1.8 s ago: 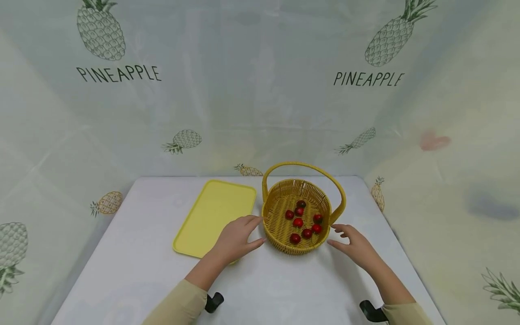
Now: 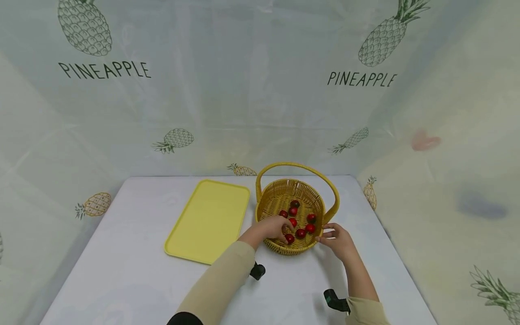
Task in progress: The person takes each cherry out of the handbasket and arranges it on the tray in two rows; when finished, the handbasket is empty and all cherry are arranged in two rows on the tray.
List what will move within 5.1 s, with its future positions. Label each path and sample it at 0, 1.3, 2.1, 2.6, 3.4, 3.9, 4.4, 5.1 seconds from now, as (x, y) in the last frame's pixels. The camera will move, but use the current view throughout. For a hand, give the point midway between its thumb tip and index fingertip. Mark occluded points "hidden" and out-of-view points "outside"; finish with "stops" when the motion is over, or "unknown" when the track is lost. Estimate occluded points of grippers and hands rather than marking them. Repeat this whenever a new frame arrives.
dark red cherry: (289, 238) (289, 236) (272, 220) (254, 214) (238, 206) (238, 201) (241, 199) (240, 197)
left hand: (293, 242) (294, 242) (277, 225) (258, 219) (240, 209) (241, 203) stops

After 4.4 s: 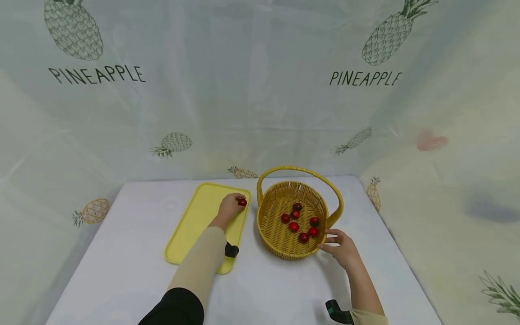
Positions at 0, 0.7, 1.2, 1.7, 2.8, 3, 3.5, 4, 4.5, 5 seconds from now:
left hand: (245, 205) (245, 204) (244, 204) (243, 202) (261, 211) (270, 214) (289, 222) (296, 227) (299, 234) (299, 236)

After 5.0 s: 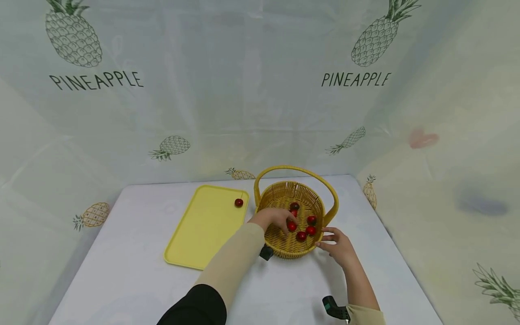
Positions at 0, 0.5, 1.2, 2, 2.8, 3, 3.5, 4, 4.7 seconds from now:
bright red cherry: (292, 227) (290, 231) (289, 233) (278, 219) (246, 214) (238, 214) (229, 210) (227, 207) (228, 202)
left hand: (296, 234) (294, 236) (292, 237) (283, 225) (249, 220) (241, 219) (231, 213) (229, 211) (229, 206)

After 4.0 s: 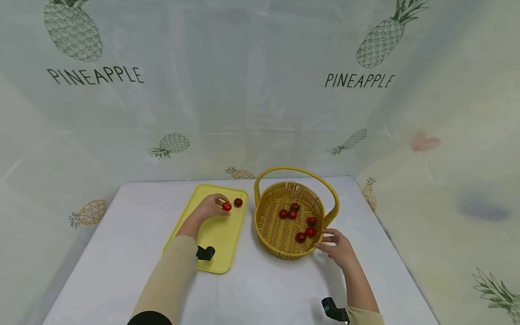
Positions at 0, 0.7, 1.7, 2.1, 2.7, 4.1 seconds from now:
left hand: (228, 210) (229, 205) (226, 202) (226, 202) (226, 202) (248, 203)

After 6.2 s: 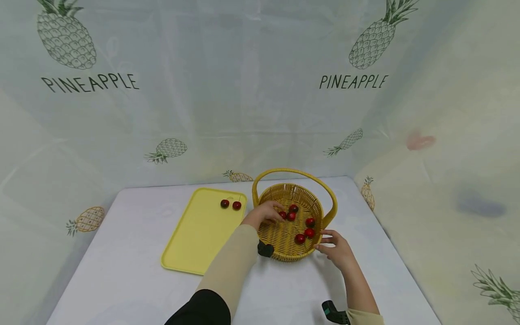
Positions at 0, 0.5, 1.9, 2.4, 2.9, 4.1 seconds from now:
dark red cherry: (283, 215) (283, 215) (287, 216) (277, 221) (260, 222) (225, 211)
left hand: (287, 218) (288, 219) (292, 218) (281, 223) (263, 223) (225, 212)

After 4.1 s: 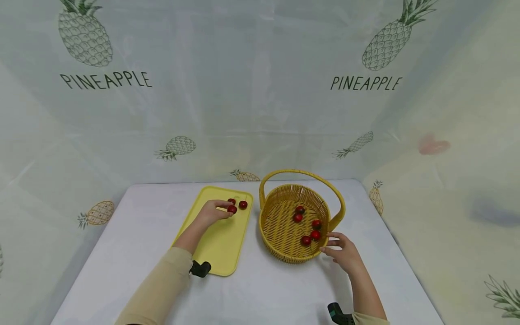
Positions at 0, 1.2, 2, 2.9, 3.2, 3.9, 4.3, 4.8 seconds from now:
dark red cherry: (232, 209) (219, 198) stops
left hand: (232, 210) (218, 199) (216, 201) (218, 200) (218, 200) (217, 198) (222, 200) (243, 209)

